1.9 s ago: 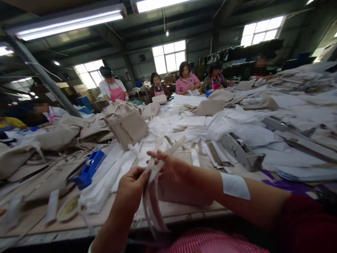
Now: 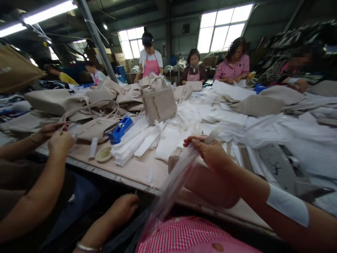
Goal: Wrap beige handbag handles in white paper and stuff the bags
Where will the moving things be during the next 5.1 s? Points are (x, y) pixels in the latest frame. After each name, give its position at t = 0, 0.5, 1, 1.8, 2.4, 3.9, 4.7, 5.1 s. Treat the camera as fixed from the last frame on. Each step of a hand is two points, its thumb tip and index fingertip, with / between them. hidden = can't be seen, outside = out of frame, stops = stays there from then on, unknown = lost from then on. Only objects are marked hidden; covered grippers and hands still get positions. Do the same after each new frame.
beige straps in translucent white wrapping: (176, 176) (182, 168) (188, 166) (192, 165) (188, 157) (186, 146) stops
right hand: (191, 140)/(189, 139) (203, 133)/(192, 133) (201, 127)/(191, 134) (205, 127)/(194, 132) (204, 122)/(192, 131) (207, 119)/(208, 125) (207, 119)/(209, 120) (204, 127)/(208, 127)

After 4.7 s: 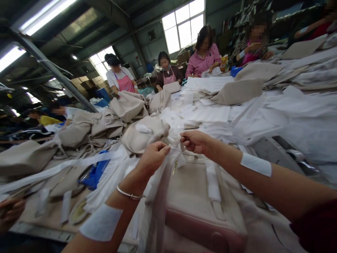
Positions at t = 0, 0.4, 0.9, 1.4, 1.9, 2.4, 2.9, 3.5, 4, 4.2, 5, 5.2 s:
beige handbag with flap and gold clasp: (146, 135) (146, 135) (146, 135) (146, 135) (146, 135) (155, 141) (131, 128) (124, 135) stops
beige straps in translucent white wrapping: (161, 190) (160, 192) (162, 189) (161, 187) (167, 187) (169, 187) (178, 188) (176, 197) (170, 207) (170, 207) (170, 205) (172, 204)
left hand: (171, 148)/(168, 153) (174, 150)/(171, 156) (173, 152)/(171, 158) (177, 150)/(178, 153) (166, 145)/(165, 146) (144, 135)/(142, 134) (134, 132)/(122, 127) (184, 168)/(185, 164) (176, 178)/(181, 171) (177, 178)/(179, 170) (179, 172)/(178, 164) (177, 171)/(178, 169)
right hand: (181, 137)/(182, 138) (178, 150)/(181, 151) (184, 148)/(177, 145) (180, 151)/(184, 154) (184, 154)/(179, 152) (189, 153)/(182, 151) (192, 159)/(182, 158) (192, 167)/(191, 165) (184, 177)/(185, 177) (185, 176)/(185, 178) (185, 172)/(189, 175) (188, 173)/(189, 173)

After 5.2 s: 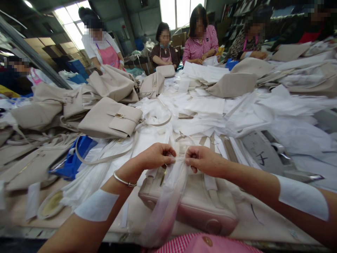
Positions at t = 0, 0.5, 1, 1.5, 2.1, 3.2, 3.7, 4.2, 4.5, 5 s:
beige straps in translucent white wrapping: (170, 195) (173, 198) (175, 193) (178, 190) (177, 191) (176, 188) (176, 187) (175, 185) (174, 185) (171, 183)
right hand: (187, 163)/(188, 164) (195, 168)/(192, 167) (197, 159)/(197, 162) (196, 157)/(196, 157) (196, 152)/(195, 153) (197, 146)/(195, 147) (197, 145)/(196, 146) (197, 144)/(195, 145) (196, 146)/(193, 147) (193, 146)/(190, 147)

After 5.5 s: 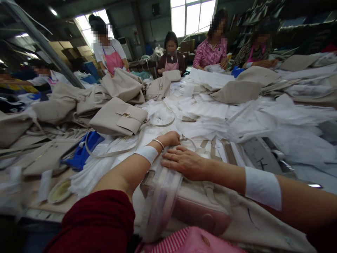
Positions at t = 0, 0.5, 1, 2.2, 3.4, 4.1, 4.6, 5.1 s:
beige straps in translucent white wrapping: (163, 193) (164, 191) (159, 223) (190, 123) (176, 128) stops
white wrapping sheet: hidden hidden hidden hidden (221, 121) (165, 149) (178, 157) (173, 159)
left hand: (182, 143)/(179, 142) (175, 169)/(177, 165) (185, 165)/(178, 155) (162, 113)/(158, 110) (161, 158)/(156, 149) (144, 189)/(147, 178) (152, 157)/(155, 156) (148, 162)/(150, 155)
right hand: (179, 170)/(164, 166) (180, 131)/(177, 129) (184, 163)/(183, 164) unknown

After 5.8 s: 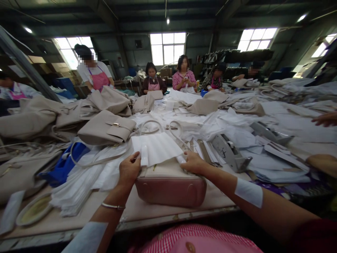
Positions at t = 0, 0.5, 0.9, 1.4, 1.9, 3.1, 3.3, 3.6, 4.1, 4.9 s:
beige handbag with gold zipper: (171, 176) (171, 176) (171, 180) (174, 186) (175, 187) (175, 184) stops
white wrapping sheet: (159, 149) (167, 156) (167, 158) (168, 163) (167, 165) (167, 165) (167, 165) (167, 165) (167, 165) (167, 169)
left hand: (139, 157)/(139, 152) (148, 158)/(148, 156) (148, 161)/(147, 159) (145, 175)/(144, 175) (144, 169)/(144, 167) (176, 169)/(173, 157) (176, 171)/(172, 156) (175, 173)/(172, 157) (154, 149)/(153, 151) (152, 173)/(152, 174)
right hand: (183, 165)/(184, 157) (192, 159)/(190, 156) (190, 163)/(194, 164) (197, 177)/(201, 177) (201, 181)/(202, 181) (175, 162)/(169, 155) (174, 164)/(169, 157) (175, 164)/(170, 159) (180, 156)/(175, 152) (179, 161)/(172, 156)

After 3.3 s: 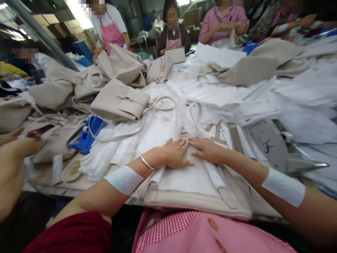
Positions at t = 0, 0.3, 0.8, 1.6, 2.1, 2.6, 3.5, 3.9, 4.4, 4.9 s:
beige handbag with gold zipper: (192, 183) (192, 183) (192, 183) (191, 183) (189, 178) (190, 191) stops
beige straps in translucent white wrapping: (179, 111) (179, 111) (179, 111) (179, 111) (179, 111) (208, 110) (220, 132) (215, 132) (167, 3) (146, 21)
white wrapping sheet: (184, 172) (184, 172) (184, 172) (186, 167) (184, 161) (191, 181) stops
left hand: (195, 166)/(192, 143) (194, 168)/(191, 145) (169, 133)/(167, 134) (165, 165)/(166, 163) (161, 166)/(163, 163) (151, 141)/(148, 141) (270, 155)/(247, 161) (258, 149)/(238, 151) unknown
right hand: (192, 154)/(187, 142) (195, 155)/(188, 146) (201, 144)/(195, 137) (200, 150)/(192, 143) (214, 144)/(212, 142) (237, 117)/(232, 117) (224, 126)/(206, 126) (234, 123)/(218, 128) (216, 44)/(205, 58) (204, 115)/(202, 113)

